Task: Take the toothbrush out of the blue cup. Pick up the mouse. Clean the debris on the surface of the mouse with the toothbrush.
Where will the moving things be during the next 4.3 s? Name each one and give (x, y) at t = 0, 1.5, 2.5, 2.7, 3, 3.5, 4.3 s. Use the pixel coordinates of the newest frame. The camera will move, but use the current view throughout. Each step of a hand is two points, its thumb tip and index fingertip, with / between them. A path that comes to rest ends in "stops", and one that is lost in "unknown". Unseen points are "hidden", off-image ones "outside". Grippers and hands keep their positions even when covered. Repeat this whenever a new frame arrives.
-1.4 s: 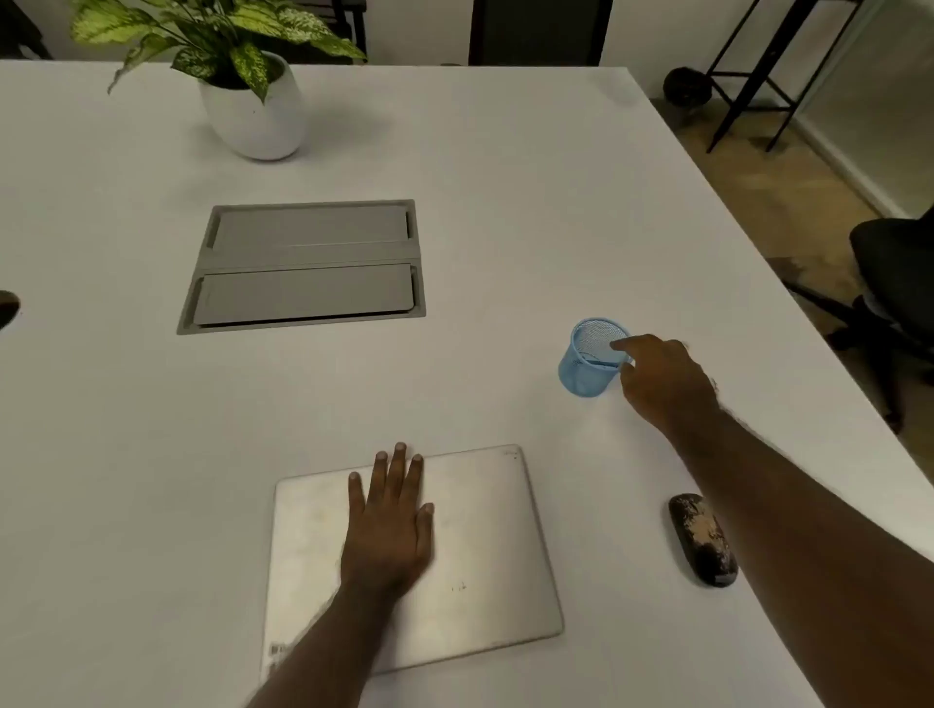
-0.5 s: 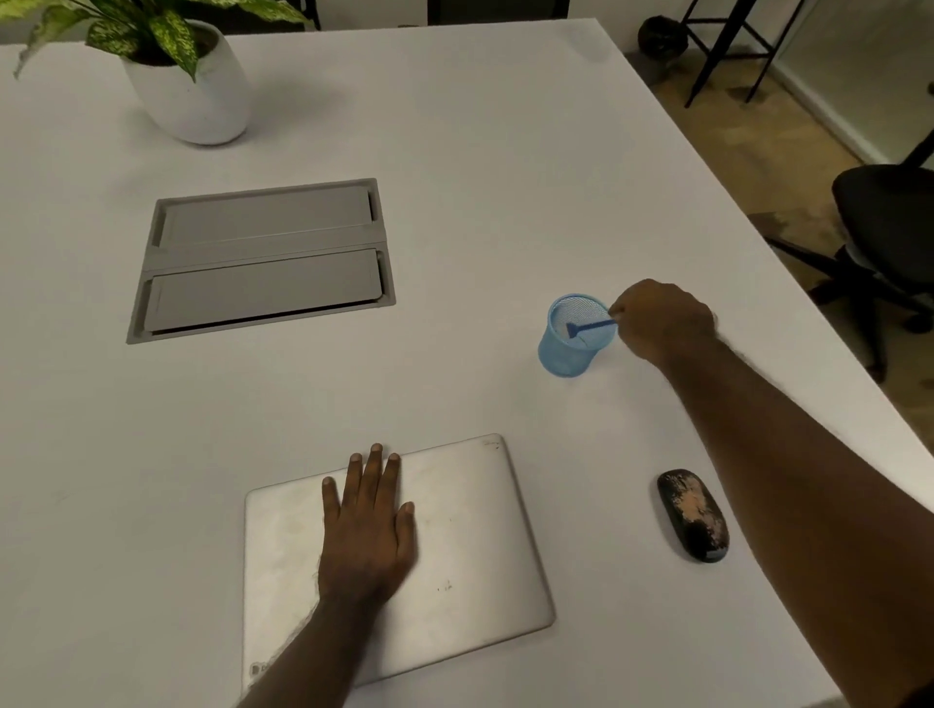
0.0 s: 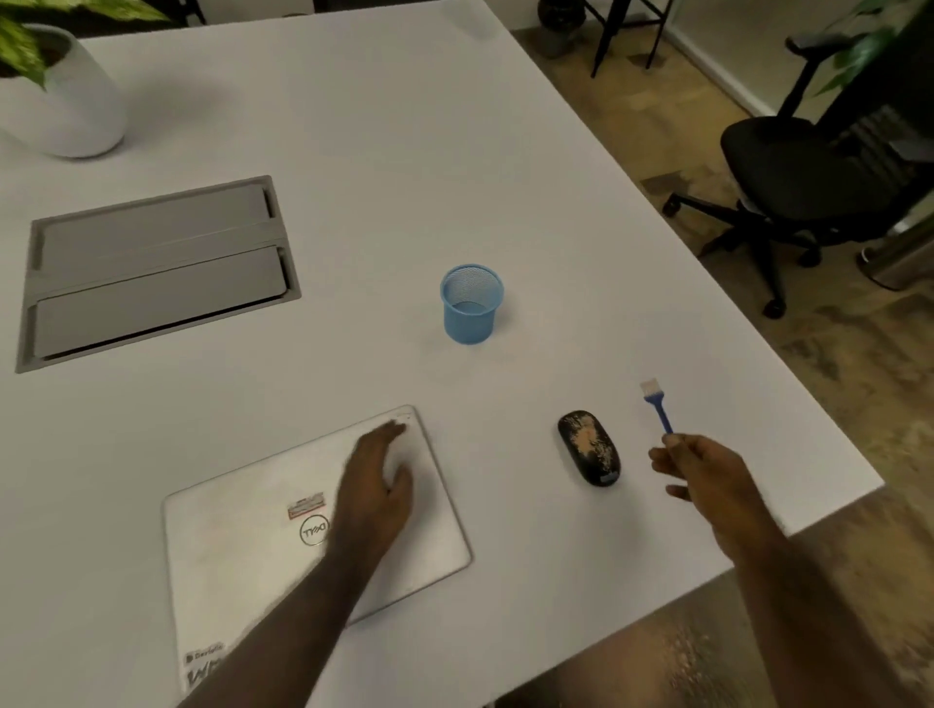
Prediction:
small blue brush with white bristles: (665, 423) (652, 433) outside outside outside outside hidden
black computer mouse: (588, 447) (610, 451) (807, 680) outside outside outside outside
left hand: (404, 470)/(404, 432) (579, 449)/(587, 449) (764, 637)/(785, 644) outside outside outside outside
right hand: (673, 441)/(658, 441) (652, 443)/(637, 444) outside outside outside unknown

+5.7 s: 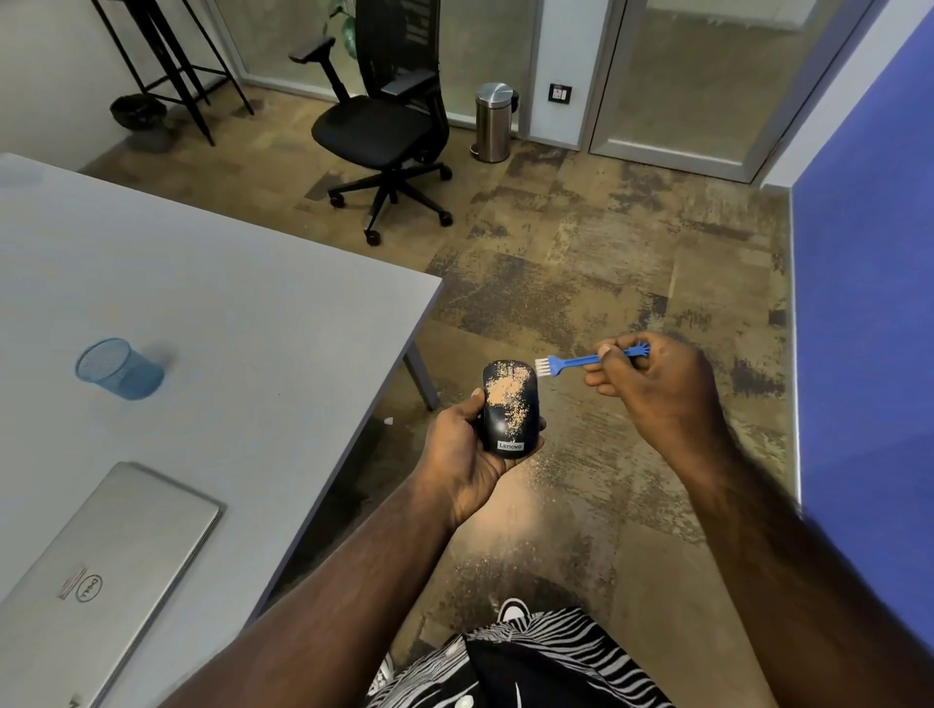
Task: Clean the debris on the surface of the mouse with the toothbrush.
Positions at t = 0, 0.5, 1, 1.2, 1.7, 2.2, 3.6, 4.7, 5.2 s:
small blue brush with white bristles: (591, 359) (589, 355) (583, 364) (580, 366) (601, 363) (594, 395) (616, 377) (618, 399) (618, 424)
black computer mouse: (509, 407) (515, 413) (519, 420) (522, 421) (517, 419) (518, 417) (529, 420) stops
left hand: (478, 397)/(520, 401) (488, 402)/(523, 405) (491, 408)/(527, 411) (493, 409)/(529, 412) (490, 407)/(528, 412) (488, 405)/(532, 411) (498, 410)/(539, 414) (503, 411)/(547, 417) (503, 407)/(541, 409)
right hand: (602, 345)/(598, 349) (597, 341)/(595, 348) (590, 350)/(586, 355) (587, 350)/(583, 352) (614, 347)/(609, 349) (603, 383)/(595, 383) (625, 364)/(620, 365) (625, 389)/(620, 387) (628, 407)/(623, 404)

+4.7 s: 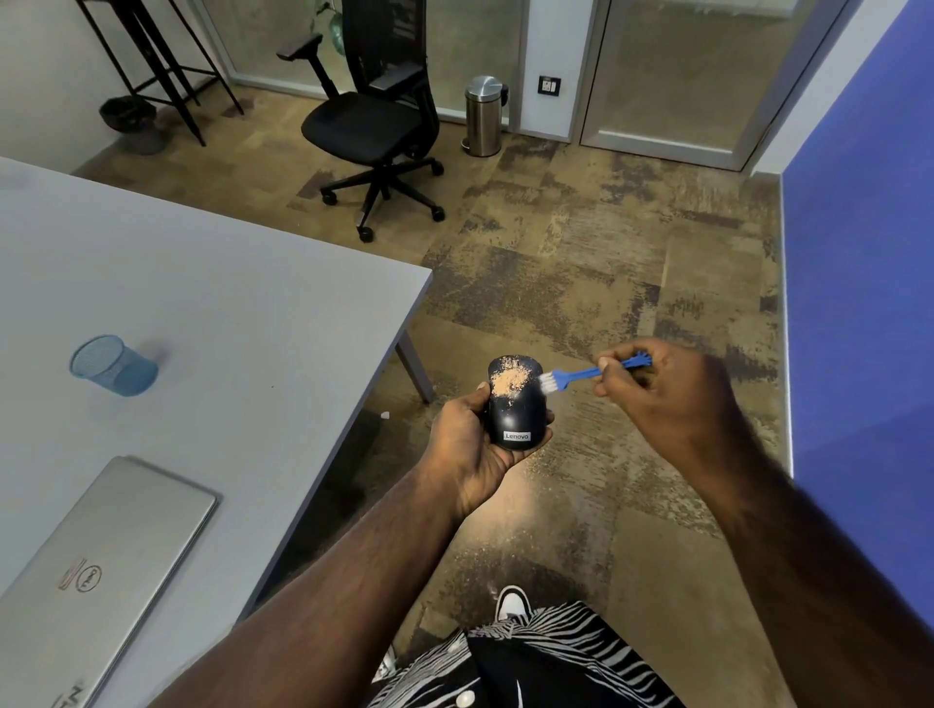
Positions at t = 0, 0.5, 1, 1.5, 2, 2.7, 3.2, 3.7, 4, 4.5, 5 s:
small blue brush with white bristles: (594, 372) (593, 395) (608, 380) (611, 357) (604, 352) (592, 347) (594, 329) (566, 335) (558, 338) (579, 321) (576, 336)
black computer mouse: (515, 401) (513, 398) (512, 394) (517, 397) (522, 400) (524, 402) (529, 407) stops
left hand: (487, 390)/(529, 394) (486, 386)/(524, 387) (484, 384)/(524, 387) (488, 387)/(527, 390) (493, 387)/(528, 390) (495, 386)/(532, 391) (500, 390)/(533, 392) (505, 394)/(542, 394) stops
right hand: (601, 362)/(596, 361) (602, 378)/(598, 376) (614, 370)/(614, 367) (622, 343)/(619, 341) (610, 339)/(608, 342) (602, 332)/(597, 334) (607, 313)/(600, 316) (575, 314)/(574, 322) (568, 318)/(565, 324) (589, 299)/(587, 310) (581, 318)/(583, 326)

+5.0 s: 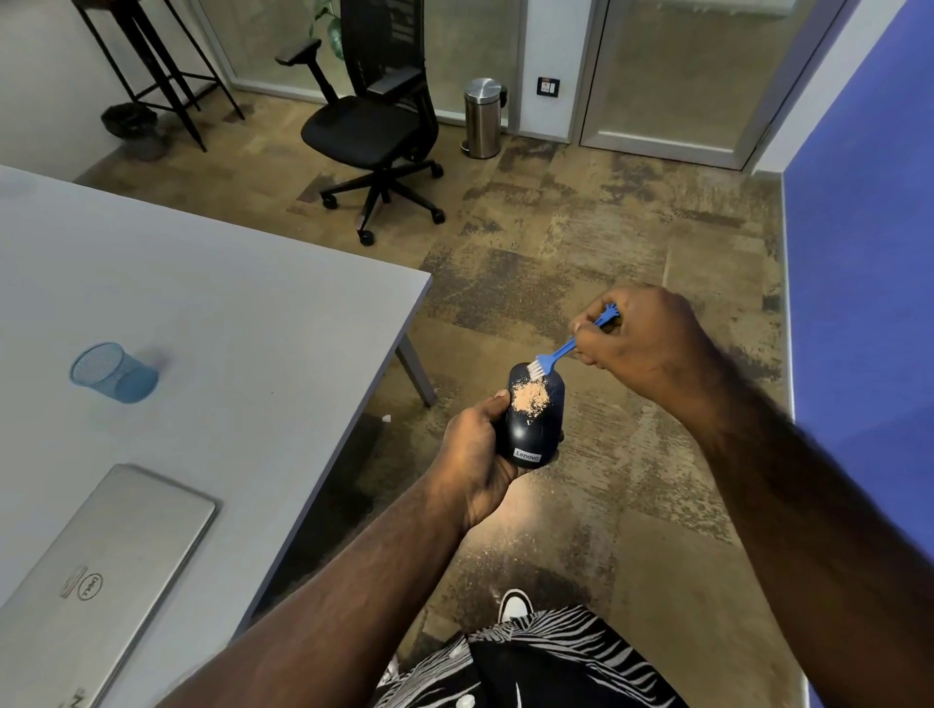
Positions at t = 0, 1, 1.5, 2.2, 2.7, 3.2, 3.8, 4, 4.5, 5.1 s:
small blue brush with white bristles: (572, 343) (592, 333) (576, 342) (591, 333) (593, 335) (614, 335) (593, 393) (602, 376) (626, 358) (626, 361)
left hand: (505, 400)/(537, 398) (502, 394)/(535, 396) (502, 395)/(537, 397) (503, 397)/(538, 398) (504, 396)/(540, 396) (500, 390)/(539, 393) (503, 402)/(551, 409) (508, 406)/(557, 412) (510, 412)/(556, 417) (502, 407)/(549, 415)
right hand: (577, 325)/(578, 332) (596, 314)/(594, 321) (581, 324)/(580, 331) (595, 315)/(594, 319) (599, 318)/(596, 325) (626, 319)/(620, 322) (601, 376)/(596, 380) (613, 358)/(607, 361) (635, 341)/(631, 346) (638, 346)/(633, 349)

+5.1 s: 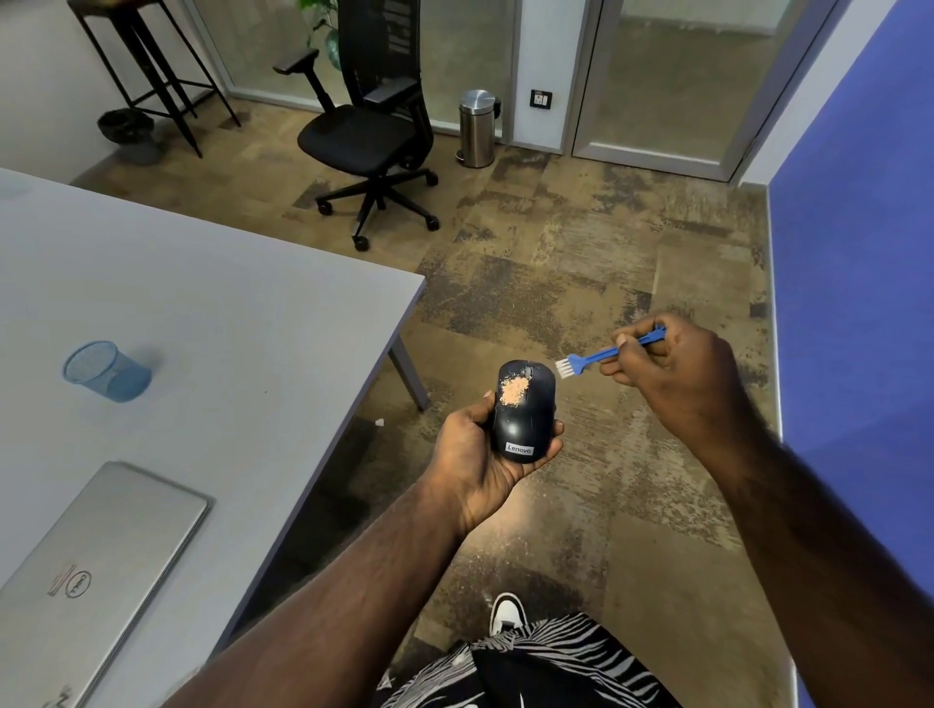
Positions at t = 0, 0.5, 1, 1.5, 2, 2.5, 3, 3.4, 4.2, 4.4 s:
small blue brush with white bristles: (610, 352) (608, 352) (580, 350) (579, 339) (581, 341) (573, 345) (569, 378) (579, 358) (588, 335) (585, 334)
left hand: (492, 399)/(538, 407) (491, 396)/(538, 403) (500, 398)/(541, 402) (504, 399)/(544, 406) (508, 405)/(542, 407) (507, 402)/(544, 404) (503, 396)/(546, 400) (508, 398)/(547, 401) stops
right hand: (622, 338)/(616, 340) (618, 338)/(613, 339) (590, 327)/(583, 332) (589, 321)/(585, 323) (587, 323)/(585, 326) (581, 325)/(578, 327) (577, 361)/(571, 361) (587, 341)/(582, 343) (594, 318)/(590, 321) (593, 317)/(588, 316)

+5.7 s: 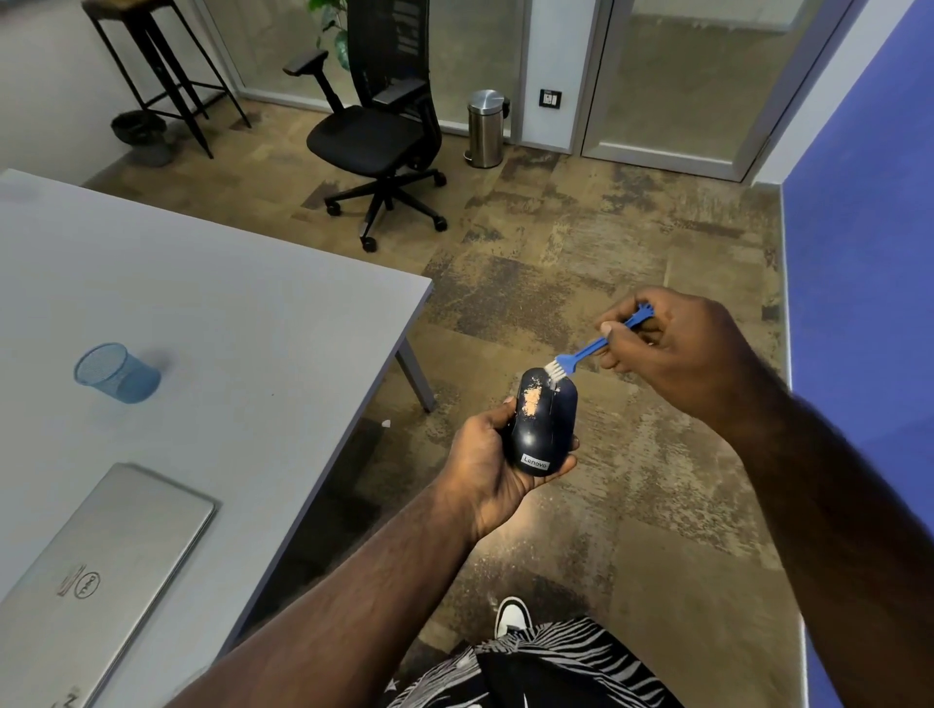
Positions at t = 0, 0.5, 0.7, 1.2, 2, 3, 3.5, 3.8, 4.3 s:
small blue brush with white bristles: (598, 343) (601, 350) (595, 353) (596, 354) (604, 346) (608, 355) (613, 352) (619, 352) (585, 377)
right hand: (607, 324)/(601, 326) (607, 338)/(600, 336) (599, 341)/(594, 340) (595, 340)/(593, 341) (610, 332)/(605, 335) (613, 334)/(608, 334) (623, 330)/(618, 329) (628, 328)/(624, 331) (587, 359)/(582, 353)

